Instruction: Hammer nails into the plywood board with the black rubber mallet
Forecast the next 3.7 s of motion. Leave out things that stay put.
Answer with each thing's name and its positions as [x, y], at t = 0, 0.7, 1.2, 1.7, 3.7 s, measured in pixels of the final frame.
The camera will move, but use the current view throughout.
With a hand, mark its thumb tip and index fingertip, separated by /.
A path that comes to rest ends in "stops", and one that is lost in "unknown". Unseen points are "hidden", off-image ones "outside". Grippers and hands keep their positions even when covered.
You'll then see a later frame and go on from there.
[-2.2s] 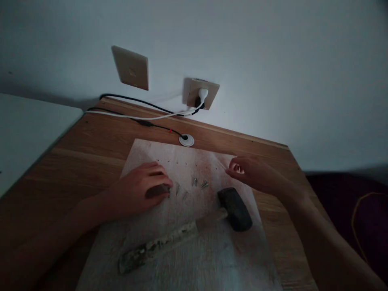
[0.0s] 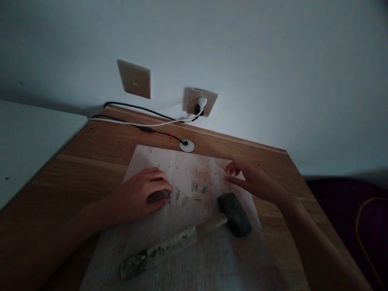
right hand: [225, 175]/[226, 175] [224, 172]/[226, 172] [225, 174]/[226, 173] [226, 174]/[225, 172] [257, 179]/[254, 190]

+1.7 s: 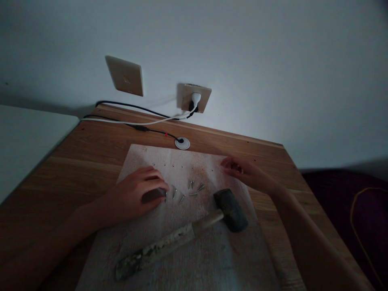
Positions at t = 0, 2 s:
right hand: [222, 170]/[222, 169] [253, 174]/[251, 186]

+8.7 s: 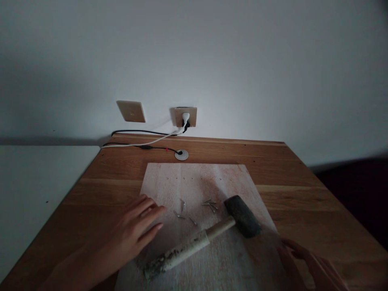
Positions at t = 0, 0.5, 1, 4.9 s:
left hand: [158, 219]/[165, 214] [176, 217]/[180, 221] [176, 216]/[181, 221] [227, 176]/[232, 180]

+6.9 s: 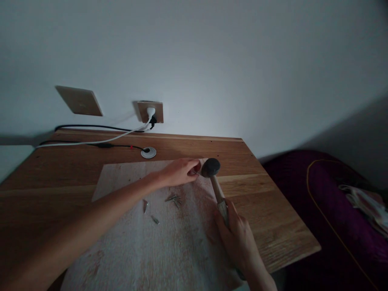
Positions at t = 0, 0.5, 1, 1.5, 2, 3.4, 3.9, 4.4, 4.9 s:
left hand: [194, 174]/[197, 173] [195, 173]/[199, 173] [194, 174]/[199, 165] [194, 174]/[201, 164] stops

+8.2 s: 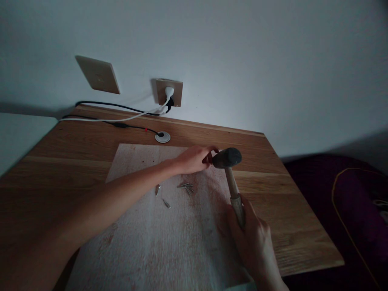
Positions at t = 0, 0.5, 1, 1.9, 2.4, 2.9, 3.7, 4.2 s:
right hand: [232, 205]/[233, 198] [236, 217]/[226, 206] [229, 206]/[231, 200] [230, 194]/[229, 194] [229, 195]/[230, 196] [229, 196]/[229, 195] [228, 196]/[229, 196] [227, 198]/[228, 197]

